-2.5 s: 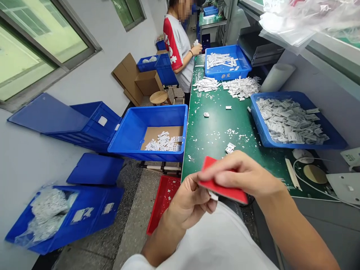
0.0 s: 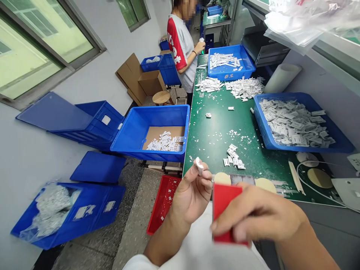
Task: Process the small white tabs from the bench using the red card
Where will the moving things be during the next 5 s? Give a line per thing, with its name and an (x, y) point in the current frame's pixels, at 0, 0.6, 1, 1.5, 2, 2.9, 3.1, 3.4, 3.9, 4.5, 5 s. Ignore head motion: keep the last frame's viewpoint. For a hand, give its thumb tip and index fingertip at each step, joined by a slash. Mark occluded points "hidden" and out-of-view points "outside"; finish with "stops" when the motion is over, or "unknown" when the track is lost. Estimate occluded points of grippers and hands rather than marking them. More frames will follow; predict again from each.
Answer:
red card: (229, 214) (260, 145) (265, 170) (273, 160) (257, 144) (235, 142) (245, 154) (238, 158) (241, 144) (239, 178) (227, 160)
small white tab: (199, 166) (226, 174) (253, 173) hidden hidden hidden hidden hidden hidden hidden hidden
small white tab: hidden hidden hidden (223, 155) (231, 171) (207, 187) (191, 163) (203, 163) (204, 172) (206, 173) (209, 173)
left hand: (198, 168)/(199, 163) (224, 171)/(220, 178) (230, 167)/(230, 164) (226, 157)/(224, 154) (231, 167)/(234, 167) (207, 188)/(198, 154) (194, 167)/(189, 159) (205, 169)/(186, 148) (200, 177)/(175, 164) (202, 165)/(206, 163) (206, 170)/(209, 170)
right hand: (233, 226)/(209, 221) (247, 156)/(237, 149) (255, 166)/(250, 171) (277, 156)/(266, 154) (249, 166)/(234, 164) (236, 152)/(227, 144) (247, 151)/(236, 145) (238, 167)/(228, 156) (236, 153)/(229, 142) (242, 187)/(235, 173) (233, 184)/(218, 174)

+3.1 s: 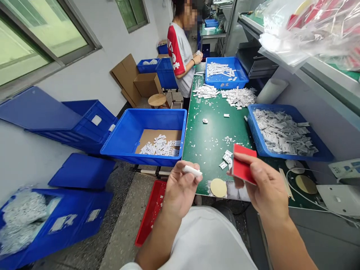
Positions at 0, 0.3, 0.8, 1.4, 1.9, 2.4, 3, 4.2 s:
red card: (245, 164) (239, 168) (240, 154) (241, 188) (230, 171) (252, 152) (229, 199) (234, 163)
small white tab: (192, 172) (204, 172) (206, 182) (208, 183) (211, 182) (211, 193) hidden (215, 191)
left hand: (196, 176)/(190, 168) (206, 178)/(188, 156) (202, 187)/(178, 173) (204, 174)/(207, 172) (209, 180)/(210, 179) (210, 190)/(212, 186) (212, 191)/(209, 189) (204, 206)/(188, 202)
right hand: (247, 161)/(236, 155) (239, 177)/(229, 166) (236, 163)/(229, 151) (243, 197)/(237, 184) (236, 195)/(223, 185) (237, 199)/(219, 193) (237, 199)/(218, 186) (232, 176)/(222, 168)

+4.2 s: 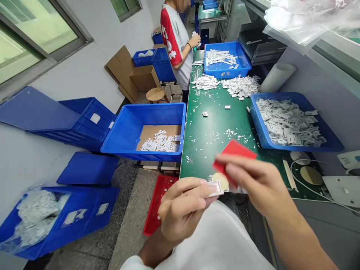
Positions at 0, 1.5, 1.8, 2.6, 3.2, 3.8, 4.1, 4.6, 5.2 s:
red card: (235, 160) (240, 155) (241, 157) (224, 187) (247, 192) (270, 199) (253, 154) (251, 139) (241, 194)
small white tab: (215, 188) (207, 189) (205, 184) (251, 161) (268, 153) hidden hidden hidden hidden
small white tab: (224, 161) (224, 161) (224, 161) (224, 161) (227, 159) (239, 166) (235, 175) (218, 201) (217, 180)
left hand: (204, 204)/(187, 201) (202, 189)/(201, 186) (205, 190)/(199, 173) unknown
right hand: (233, 175)/(222, 165) (235, 153)/(226, 147) (238, 154)/(227, 147) (226, 184)/(214, 177) (275, 150)/(263, 155) (265, 182)/(247, 178) (254, 171)/(236, 166) (247, 150)/(236, 147) (242, 180)/(229, 173)

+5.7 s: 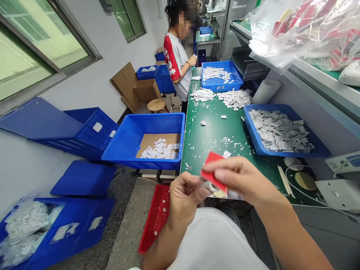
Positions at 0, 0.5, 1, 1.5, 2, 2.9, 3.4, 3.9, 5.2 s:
red card: (215, 171) (223, 158) (222, 155) (215, 246) (216, 198) (229, 151) (239, 170) (260, 165) (233, 162)
small white tab: (207, 185) (205, 186) (199, 199) (203, 181) (205, 182) (210, 183) (234, 182) hidden hidden
left hand: (207, 193)/(200, 187) (199, 200)/(205, 204) (195, 200)/(186, 202) (200, 184)/(199, 171) (202, 186)/(204, 183) (206, 180)/(208, 178) (230, 177)/(229, 178) (221, 161)/(225, 158) (210, 191)/(204, 187)
right hand: (219, 170)/(208, 166) (224, 172)/(212, 164) (220, 166)/(211, 158) (228, 263)/(193, 245) (221, 191)/(205, 181) (232, 173)/(220, 160) (236, 177)/(231, 177) (266, 161)/(257, 163) (231, 171)/(220, 156)

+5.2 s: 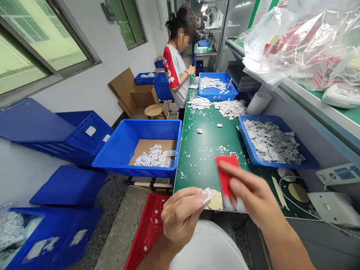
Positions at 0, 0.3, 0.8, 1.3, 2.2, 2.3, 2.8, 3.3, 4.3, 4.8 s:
red card: (228, 174) (215, 175) (229, 175) (204, 238) (225, 176) (225, 179) (220, 182) (224, 170) (224, 170) (231, 185)
small white tab: (208, 197) (205, 197) (196, 189) (197, 191) (198, 195) (198, 198) (207, 211) (206, 210) (202, 210) (200, 210)
left hand: (205, 204)/(199, 200) (200, 194)/(203, 187) (194, 191)/(194, 176) unknown
right hand: (226, 184)/(216, 168) (221, 182)/(211, 165) (232, 180)/(223, 167) (217, 247)/(193, 234) (227, 176)/(218, 166) (228, 180)/(218, 172) (212, 178)/(204, 164) (216, 171)/(212, 161) (219, 188)/(212, 176) (229, 183)/(215, 177)

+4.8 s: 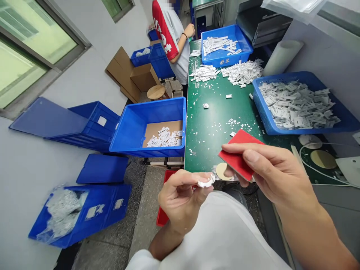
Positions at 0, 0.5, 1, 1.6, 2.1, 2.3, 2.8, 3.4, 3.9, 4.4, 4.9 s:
red card: (241, 154) (224, 181) (235, 146) (245, 151) (273, 154) (307, 129) (276, 166) (257, 173) (252, 151) (243, 134) (258, 209)
small white tab: (206, 181) hidden hidden (231, 185) (266, 150) hidden hidden hidden hidden hidden hidden
small white tab: hidden hidden hidden hidden hidden hidden (237, 153) (234, 178) (210, 160) (213, 166) (217, 173)
left hand: (209, 185)/(200, 181) (205, 167)/(210, 162) unknown
right hand: (240, 151)/(223, 147) (234, 199)/(214, 186) (241, 170)/(221, 158) (253, 156)/(236, 148) (272, 148)/(262, 149) (309, 128)/(291, 127) (280, 169)/(265, 163) (255, 161)/(242, 153) (257, 156)/(246, 150) (243, 152)/(231, 137) (257, 203)/(234, 194)

